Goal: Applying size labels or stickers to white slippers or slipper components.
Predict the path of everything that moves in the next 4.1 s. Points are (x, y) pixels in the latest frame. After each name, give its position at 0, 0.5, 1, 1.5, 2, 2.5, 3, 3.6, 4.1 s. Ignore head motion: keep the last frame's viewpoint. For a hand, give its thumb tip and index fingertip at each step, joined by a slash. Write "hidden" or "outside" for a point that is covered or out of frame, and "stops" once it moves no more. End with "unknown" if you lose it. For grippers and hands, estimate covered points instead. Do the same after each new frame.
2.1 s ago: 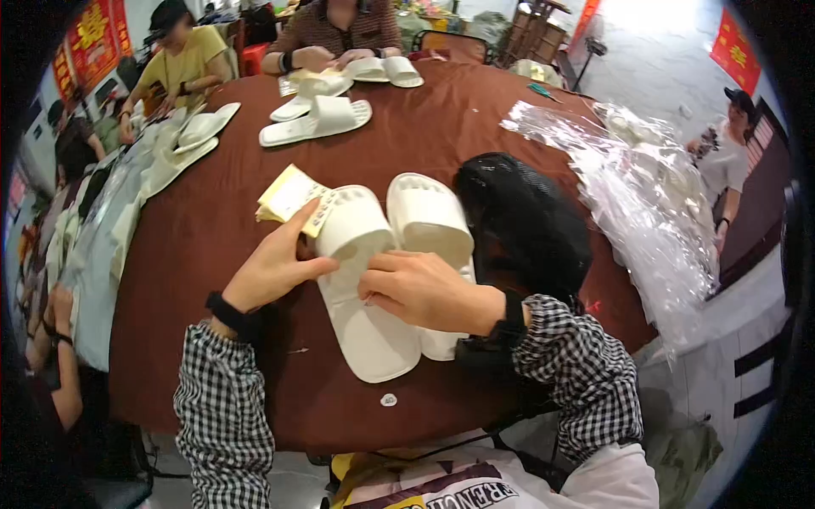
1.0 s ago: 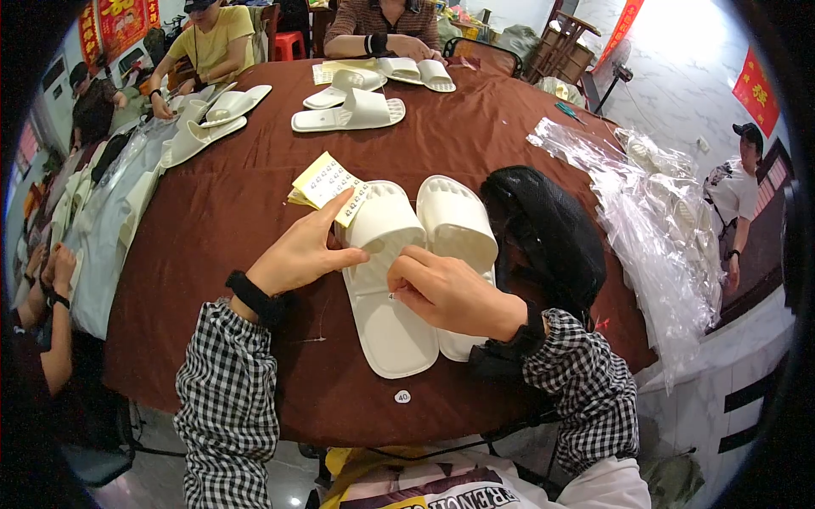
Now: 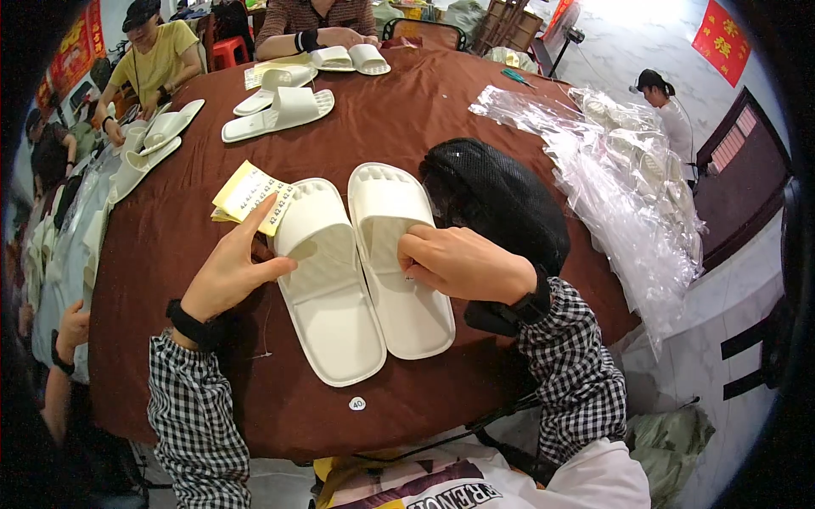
right hand: (411, 267)/(416, 258) (411, 269)/(416, 262) (409, 266)/(413, 261) (406, 268)/(410, 262) (431, 282)/(419, 272) (469, 298)/(423, 286) (468, 293)/(418, 284) stops

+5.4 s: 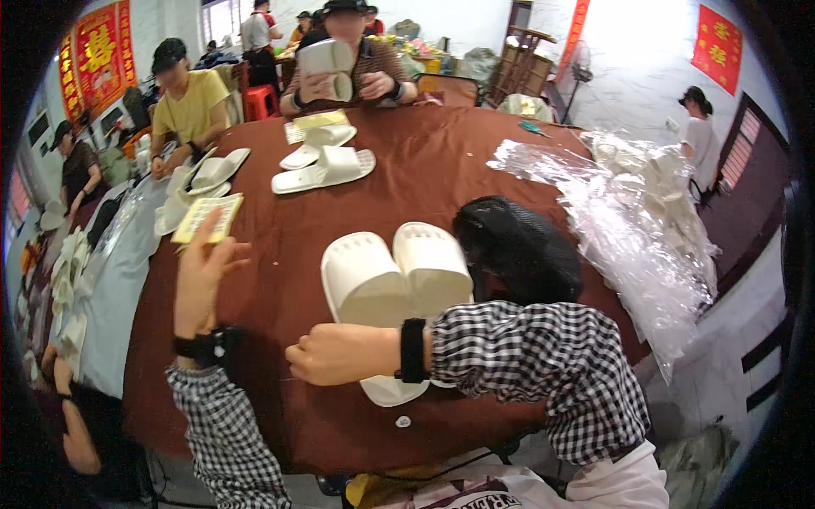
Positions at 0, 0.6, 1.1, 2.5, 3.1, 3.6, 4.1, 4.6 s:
yellow size sticker sheets: (208, 219) (210, 226) (236, 236) (364, 287) (392, 303) (389, 304) (392, 300) (408, 288)
left hand: (226, 239)/(222, 211) (218, 250)/(212, 223) (258, 264)/(253, 231) (354, 340)/(375, 321) (364, 341)/(364, 257) (353, 322)/(365, 261) (354, 307)/(362, 243) (378, 312)/(382, 235)
right hand: (314, 369)/(316, 361) (560, 142)/(560, 120) (476, 249)/(469, 232) (422, 295)/(402, 232) (418, 299)/(412, 252) (421, 294)/(429, 280) (421, 289)/(428, 278) (429, 281)/(435, 262)

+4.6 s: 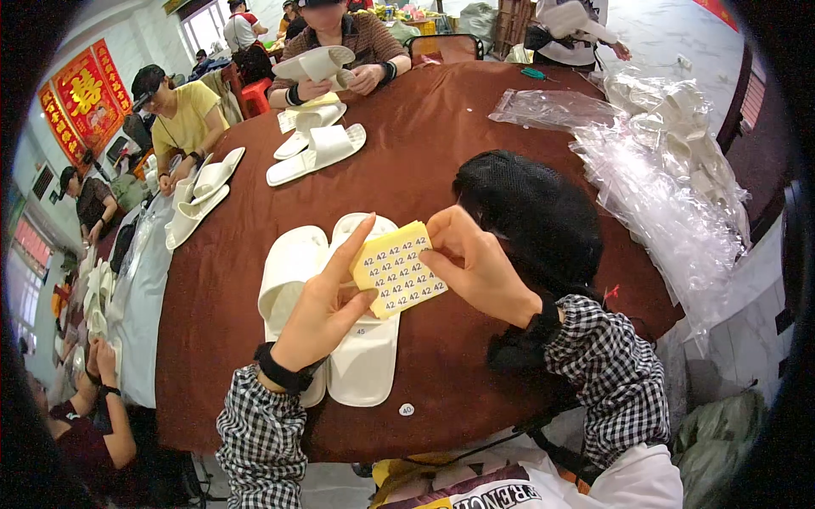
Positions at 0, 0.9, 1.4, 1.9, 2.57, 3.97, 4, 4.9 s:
white slipper: (292, 305) (292, 305) (292, 305) (182, 335) (146, 335) hidden hidden hidden
white slipper: (363, 318) (363, 318) (363, 318) (225, 312) (156, 306) hidden hidden hidden
yellow size sticker sheets: (401, 268) (417, 231) (423, 229) (422, 239) (414, 248) (340, 233) (337, 235) (242, 223)
white slipper: hidden (392, 112) (392, 112) (392, 112) (392, 112) (392, 112) (392, 112) (303, 309)
white slipper: hidden (467, 94) (467, 94) (467, 94) (467, 94) (467, 94) (467, 94) (341, 187)
left hand: (373, 297)/(365, 217) (376, 392)/(371, 337) (395, 355)/(404, 308) (259, 367)/(263, 330) (168, 317)/(166, 300) (324, 250)/(340, 236) (324, 250)/(338, 236) (260, 236)/(256, 221)
right hand: (423, 258)/(428, 237) (434, 250)/(419, 239) (438, 252)/(424, 240) (439, 259)/(423, 249) (426, 268)/(412, 258) (411, 169)/(411, 161) (408, 167)/(409, 159) (399, 393)/(382, 370)

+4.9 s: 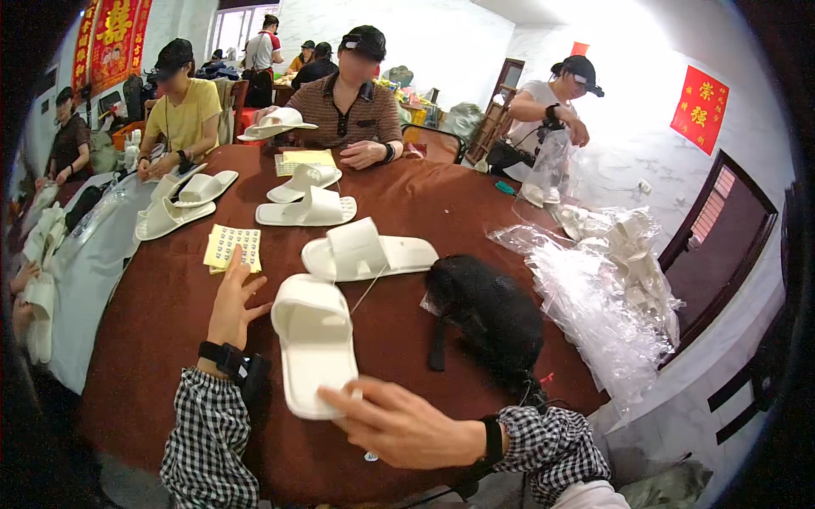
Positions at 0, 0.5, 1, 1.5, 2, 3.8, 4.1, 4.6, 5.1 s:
yellow size sticker sheets: (233, 248) (283, 260) (232, 236) (203, 215) (192, 200) (280, 244) (285, 242) (259, 242) (284, 257)
white slipper: (315, 345) (313, 364) (264, 350) (248, 333) (242, 321) (378, 324) (383, 325) (390, 343) (392, 352)
white slipper: (369, 255) (358, 263) (352, 325) (359, 344) (349, 350) (315, 360) (321, 358) (299, 346) (315, 361)
left hand: (250, 267)/(243, 252) (296, 337)/(283, 267) (251, 315)/(238, 244) (238, 297)/(209, 217) (230, 256)/(201, 202) (319, 315)/(282, 253) (333, 321)/(289, 254) (307, 306)/(265, 250) (316, 319)/(294, 267)
right hand: (365, 437)/(352, 415) (373, 288)/(371, 262) (363, 347)/(368, 343) (376, 336)/(378, 299) (374, 340)/(369, 309) (410, 336)/(395, 337) (403, 322)/(395, 304) (418, 347)/(423, 301) (413, 350)/(416, 304)

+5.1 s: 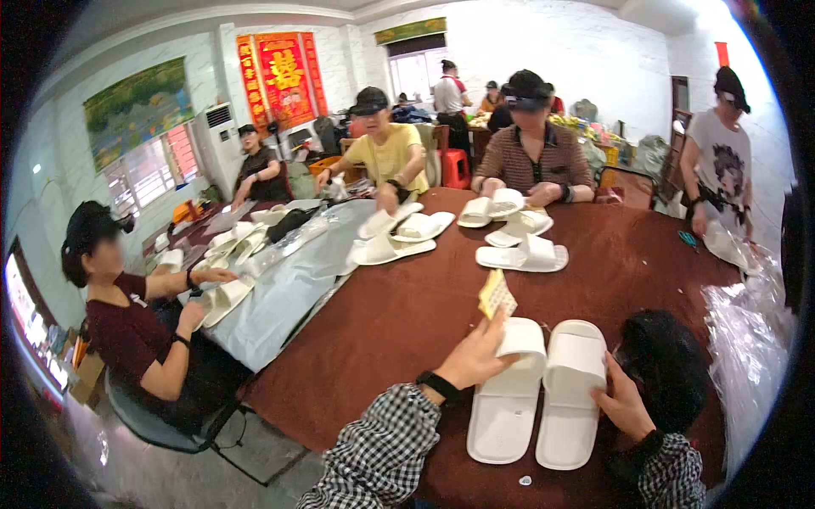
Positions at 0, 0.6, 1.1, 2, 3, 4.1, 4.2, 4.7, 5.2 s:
yellow size sticker sheets: (497, 295) (476, 297) (483, 301) (476, 299) (480, 300) (474, 303) (466, 304) (445, 322) hidden
white slipper: (507, 389) (503, 373) (517, 359) (510, 353) (517, 351) (510, 358) (502, 367) (456, 339) (456, 339)
stack of clear plastic bags: (741, 350) (741, 350) (739, 375) (744, 374) (752, 359) (778, 300) (771, 278) (533, 111) (263, 231)
left hand: (516, 353)/(505, 305) (483, 346)/(483, 306) (492, 347)/(489, 303) (478, 346)/(471, 307) (481, 353)/(477, 312) (478, 357)/(470, 316) (469, 362)/(469, 315) (449, 355)/(454, 333) (422, 339)/(430, 331)
right hand: (590, 394)/(603, 350) (740, 403)/(760, 368) (695, 425)/(723, 389) (711, 434)/(739, 399) (740, 412)/(744, 394) unknown

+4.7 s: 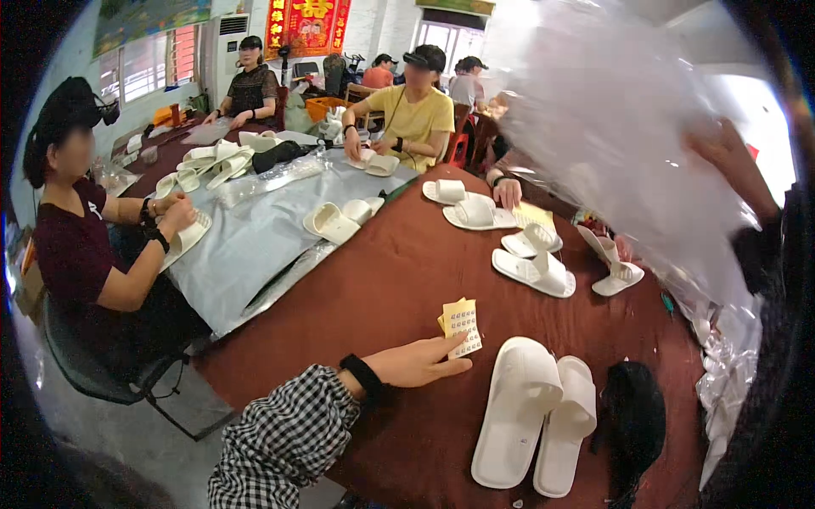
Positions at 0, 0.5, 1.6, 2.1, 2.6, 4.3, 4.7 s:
yellow size sticker sheets: (461, 327) hidden hidden (429, 314) (397, 296) (467, 306) (465, 321)
stack of clear plastic bags: (618, 146) (262, 159) (231, 211) (261, 217) (307, 213) hidden hidden
left hand: (463, 365)/(463, 339) (424, 335)/(427, 325) (300, 338)/(297, 325) (286, 321)/(287, 305) (394, 315)/(404, 302) (462, 324)/(461, 297) (473, 346)/(468, 326)
right hand: (684, 141)/(681, 124) (258, 187)/(252, 182) (230, 235)/(230, 234) (216, 272)/(215, 242) (370, 242)/(365, 206) (629, 416)/(633, 405) (620, 398)/(622, 389)

